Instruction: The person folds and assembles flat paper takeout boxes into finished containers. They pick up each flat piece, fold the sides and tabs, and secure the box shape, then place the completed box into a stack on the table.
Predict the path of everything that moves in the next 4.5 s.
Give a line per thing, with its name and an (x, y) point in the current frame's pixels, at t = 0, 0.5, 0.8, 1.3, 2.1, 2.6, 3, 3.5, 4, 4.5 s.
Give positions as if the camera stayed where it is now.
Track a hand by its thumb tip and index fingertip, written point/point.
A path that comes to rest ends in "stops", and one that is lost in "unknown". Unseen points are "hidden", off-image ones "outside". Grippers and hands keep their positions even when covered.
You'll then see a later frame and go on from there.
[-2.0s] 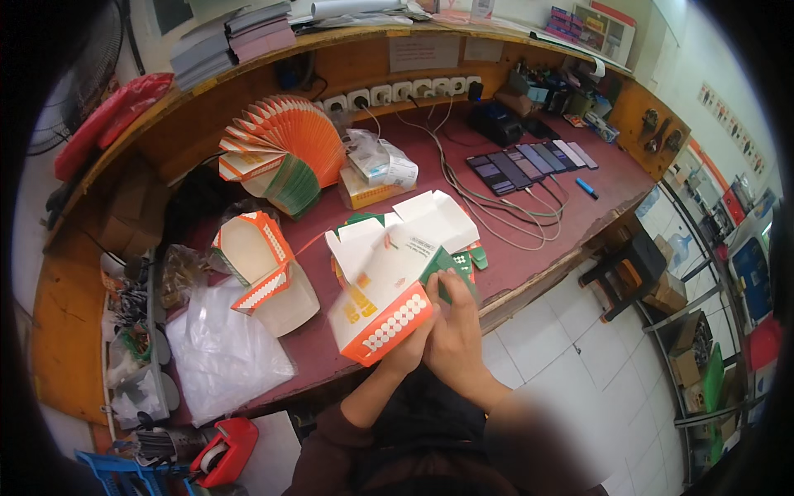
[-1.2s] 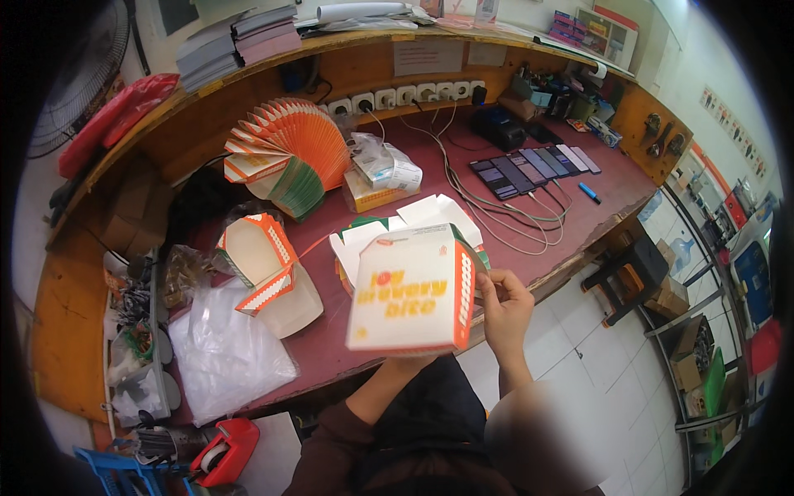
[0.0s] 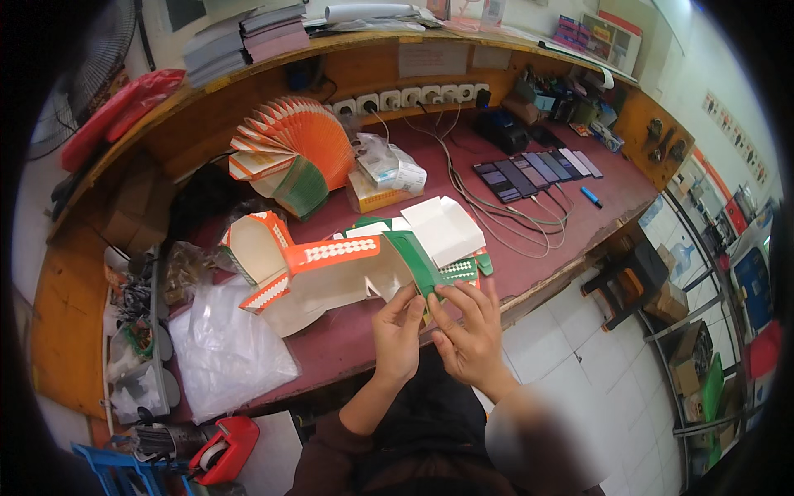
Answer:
orange, green and white paper takeout box: (360, 273) (451, 290) (408, 397) (403, 416) (356, 330) (274, 251) (276, 275) stops
orange, green and white paper takeout box: (422, 231) (422, 231) (422, 231) (422, 231) (422, 231) (422, 231) (422, 231) (422, 231) (399, 243) (388, 248)
left hand: (423, 298)/(427, 284) (457, 367)/(460, 352) (392, 374)/(399, 351) (425, 395)/(404, 384) (278, 333)/(275, 329) (277, 315)/(269, 281) (280, 308)/(260, 288) (273, 309)/(260, 294) (400, 294)/(395, 281) (435, 254)/(434, 246)
right hand: (438, 327)/(433, 308) (459, 292)/(477, 275) (431, 363)/(437, 358) (432, 388)/(439, 374) (382, 312)/(379, 297) (307, 259)/(320, 236) (316, 272)/(322, 249) (350, 269)/(346, 247) (461, 249)/(474, 234) (432, 259)/(442, 238)

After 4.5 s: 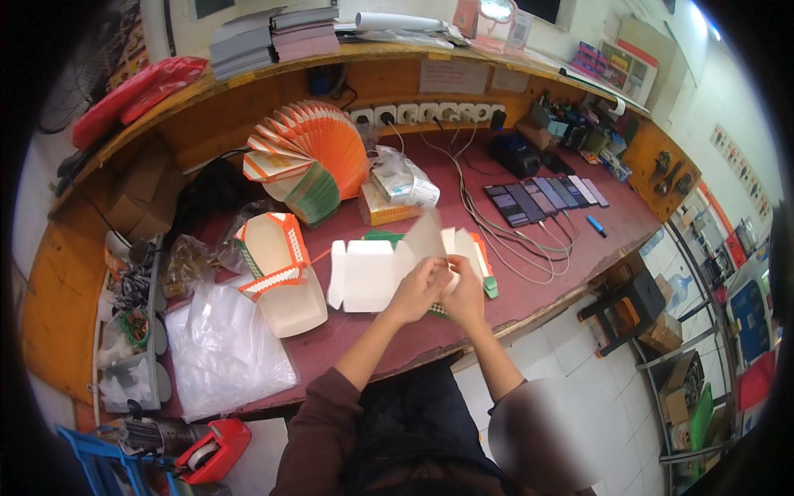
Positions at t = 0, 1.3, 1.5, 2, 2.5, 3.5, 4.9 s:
orange, green and white paper takeout box: (403, 267) (413, 281) (415, 313) (405, 268) (421, 283) (402, 309) (381, 321)
left hand: (445, 274)/(444, 266) (457, 323)/(452, 314) (455, 341)/(450, 317) (424, 304)/(412, 294) (432, 297)/(427, 289) (452, 324)/(442, 298) (466, 326)/(471, 312)
right hand: (440, 278)/(452, 259) (466, 314)/(471, 310) (465, 329)/(471, 321) (428, 335)/(425, 297) (457, 302)/(470, 284) (449, 323)/(455, 301) (476, 321)/(483, 311)

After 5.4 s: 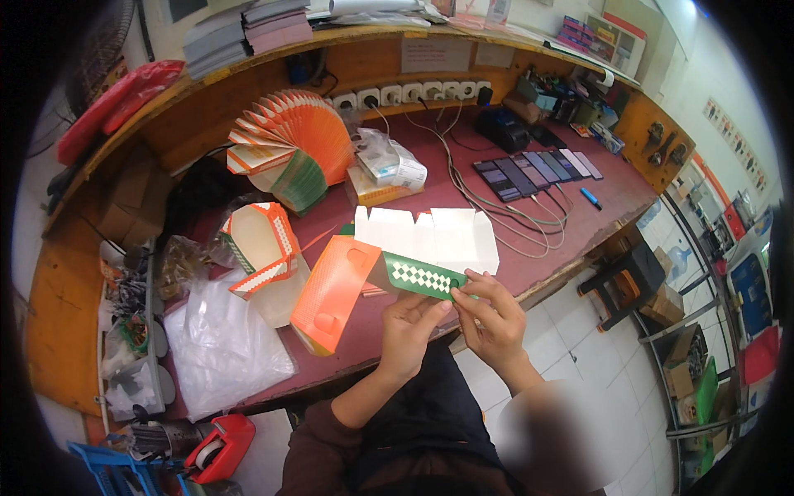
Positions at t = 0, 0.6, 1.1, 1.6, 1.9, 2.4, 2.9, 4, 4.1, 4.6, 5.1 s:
orange, green and white paper takeout box: (366, 285) (443, 301) (422, 317) (402, 287) (422, 262) (408, 296) (396, 339) (378, 303) (377, 299) (369, 318) (397, 291)
left hand: (443, 305)/(445, 284) (402, 278)/(438, 256) (453, 306)/(453, 300) (436, 302)/(430, 278) (355, 262)/(368, 242) (429, 293)/(425, 280) (428, 319)/(422, 302) (428, 318)/(432, 309) (420, 312)/(423, 302) (434, 315)/(433, 304) (426, 338)/(425, 330)
right hand: (458, 308)/(454, 291) (483, 293)/(487, 280) (461, 296)/(470, 296) (439, 318)/(434, 293) (477, 297)/(482, 277) (479, 280)/(486, 273) (458, 291)/(463, 296) (449, 286)/(449, 292) (459, 280)/(457, 284) (437, 303)/(447, 301) (430, 330)/(448, 286)

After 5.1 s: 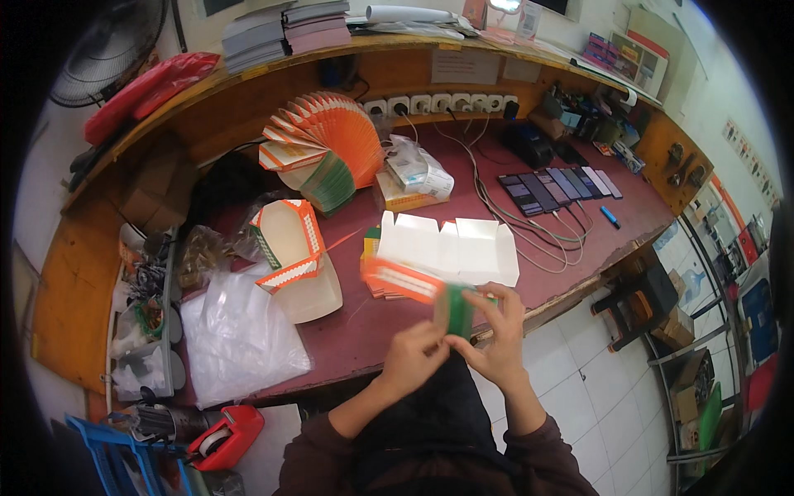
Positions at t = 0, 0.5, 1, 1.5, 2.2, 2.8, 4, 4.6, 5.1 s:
orange, green and white paper takeout box: (422, 295) (427, 401) (427, 412) (387, 369) (299, 252) (295, 259) stops
orange, green and white paper takeout box: (448, 249) (448, 249) (448, 249) (448, 249) (448, 249) (448, 249) (412, 258) (435, 234) (420, 287)
left hand: (446, 343)/(445, 335) (424, 377)/(405, 359) (413, 375)/(412, 383) (387, 383)/(395, 394) (301, 290)/(288, 263) (281, 289)/(271, 273) (438, 247)/(438, 247) (447, 255)/(440, 241) (467, 310)/(465, 298)
right hand: (451, 334)/(471, 293) (424, 388)/(430, 368) (447, 362)/(453, 372) (432, 362)/(420, 362) (336, 254)/(345, 226) (370, 280)/(368, 275) (454, 286)/(461, 258) (476, 272)/(484, 258) (476, 299)/(483, 295)

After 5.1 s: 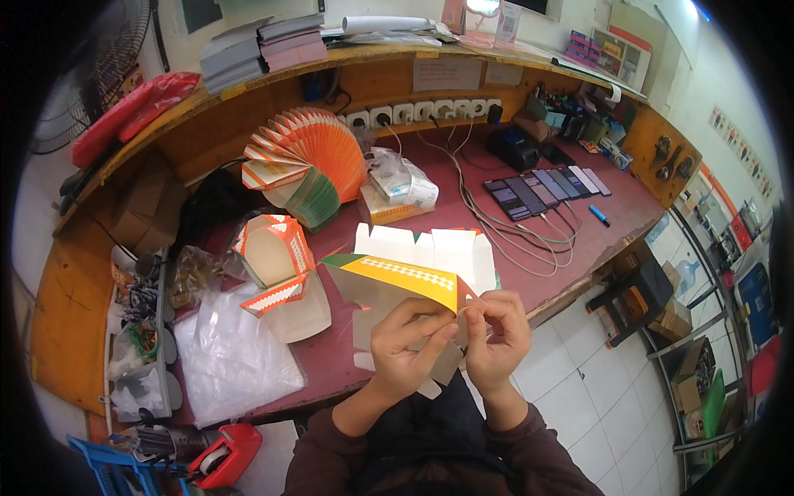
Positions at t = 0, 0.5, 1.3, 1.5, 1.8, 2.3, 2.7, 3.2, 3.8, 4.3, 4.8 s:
orange, green and white paper takeout box: (403, 304) (391, 280) (408, 283) (396, 313) (367, 303) (400, 290) (389, 333) (376, 308) (389, 318) (437, 327) (418, 354)
left hand: (452, 324)/(449, 312) (408, 306)/(396, 297) (442, 322)/(436, 317) (440, 327)/(436, 312) (430, 316)/(412, 296) (469, 344)/(465, 336) (458, 330)/(464, 321) (434, 339)/(439, 318) (442, 320)/(443, 301) (455, 325)/(451, 299) (458, 348)/(451, 340)
right hand: (461, 312)/(468, 308) (436, 338)/(424, 304) (472, 306)/(477, 307) (453, 324)/(461, 316) (407, 376)/(423, 310) (478, 317)/(481, 318) (475, 328)/(479, 321) (453, 344)/(451, 325) (455, 338)/(459, 313) (470, 322)/(474, 311) (460, 336)/(468, 330)

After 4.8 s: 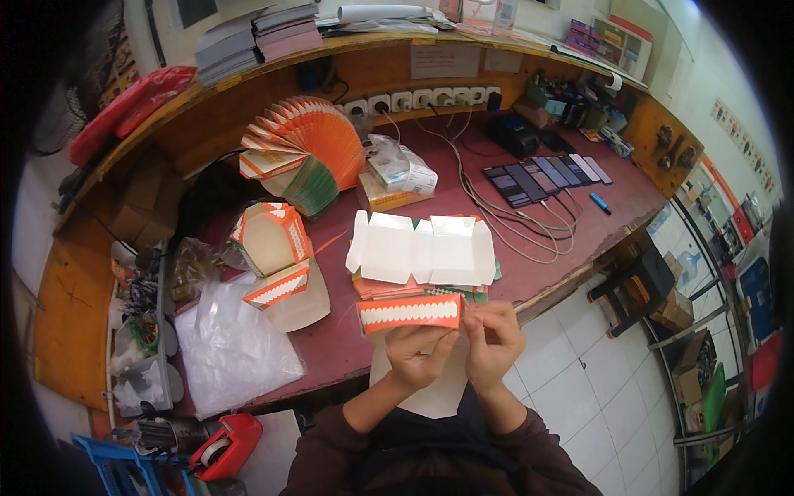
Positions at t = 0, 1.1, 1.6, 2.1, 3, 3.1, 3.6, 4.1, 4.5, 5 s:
orange, green and white paper takeout box: (416, 341) (404, 292) (398, 348) (384, 332) (387, 316) (383, 312) (408, 328) (388, 323) (391, 315) (399, 286)
left hand: (456, 334)/(449, 326) (437, 304)/(433, 285) (429, 337)/(415, 308) (432, 333)/(420, 306) (435, 323)/(424, 299) (424, 306)/(415, 289) (460, 334)/(458, 318) (446, 312)/(440, 299) (457, 321)/(454, 303) (437, 322)/(436, 314)
right hand: (458, 322)/(466, 316) (475, 303)/(480, 299) (468, 312)/(471, 310) (458, 314)/(461, 307) (434, 325)/(432, 298) (432, 324)/(428, 293) (465, 298)/(463, 292) (468, 305)/(472, 297) (465, 309)/(471, 307) (442, 334)/(450, 305)

